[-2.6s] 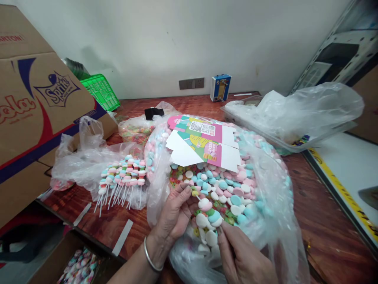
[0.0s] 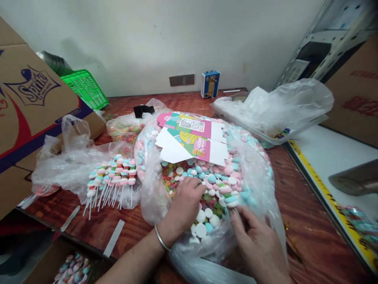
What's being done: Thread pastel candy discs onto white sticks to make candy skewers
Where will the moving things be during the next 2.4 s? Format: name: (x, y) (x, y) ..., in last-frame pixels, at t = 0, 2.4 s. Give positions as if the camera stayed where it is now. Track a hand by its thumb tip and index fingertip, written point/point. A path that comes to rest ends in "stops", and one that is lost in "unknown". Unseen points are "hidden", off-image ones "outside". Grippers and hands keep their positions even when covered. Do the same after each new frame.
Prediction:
left hand: (199, 194)/(208, 190) (196, 193)/(199, 184)

